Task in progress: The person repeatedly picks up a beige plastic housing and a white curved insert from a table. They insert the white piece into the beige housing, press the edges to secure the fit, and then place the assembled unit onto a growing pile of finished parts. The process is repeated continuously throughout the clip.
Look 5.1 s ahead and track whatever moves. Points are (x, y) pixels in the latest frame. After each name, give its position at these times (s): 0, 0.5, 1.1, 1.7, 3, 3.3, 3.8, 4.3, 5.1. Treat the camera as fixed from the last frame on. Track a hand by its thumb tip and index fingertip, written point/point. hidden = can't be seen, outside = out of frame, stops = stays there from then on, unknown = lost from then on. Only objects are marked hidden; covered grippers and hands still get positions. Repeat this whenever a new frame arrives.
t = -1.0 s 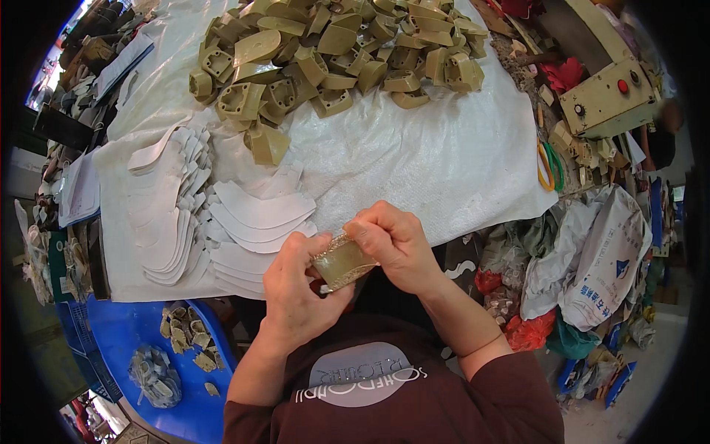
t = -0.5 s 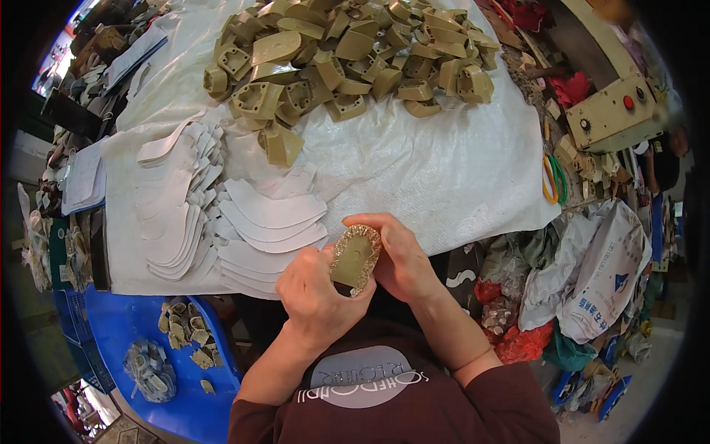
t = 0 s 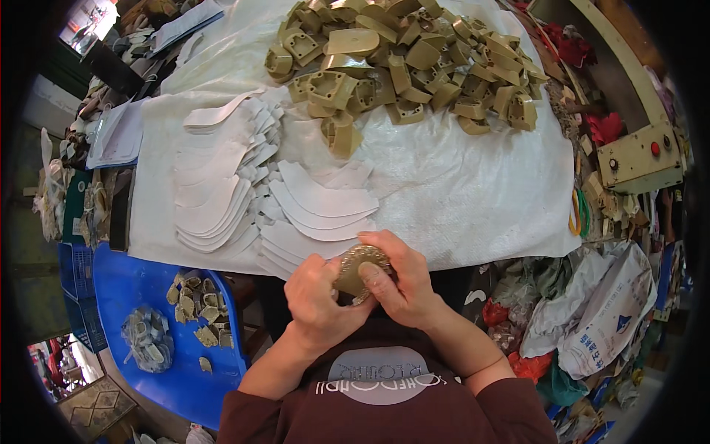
beige housing wrapped with strip: (359, 270) (187, 304) hidden hidden hidden hidden hidden hidden hidden
white curved insert: (323, 200) (323, 200) (351, 189) (278, 227) (355, 237) (343, 235) (341, 251) (364, 250) (387, 239)
beige plastic housing: (344, 139) (344, 139) (344, 139) (344, 139) (472, 225) (408, 271) (402, 269) (391, 247) (403, 279)
left hand: (367, 276)/(339, 263) (183, 305)/(159, 301) (325, 254)/(320, 229) (267, 227)/(298, 194) (336, 235)/(368, 212) (343, 243)/(371, 222) (355, 260)/(378, 236) (355, 253)/(364, 239) (409, 279)/(388, 269)
right hand: (363, 271)/(361, 233) (354, 213)/(346, 197) (391, 201)/(387, 198) (347, 154)/(364, 143) (467, 234)/(474, 206) (409, 263)/(430, 253) (401, 255)/(417, 250) (412, 262)/(402, 241) (403, 287)/(392, 268)

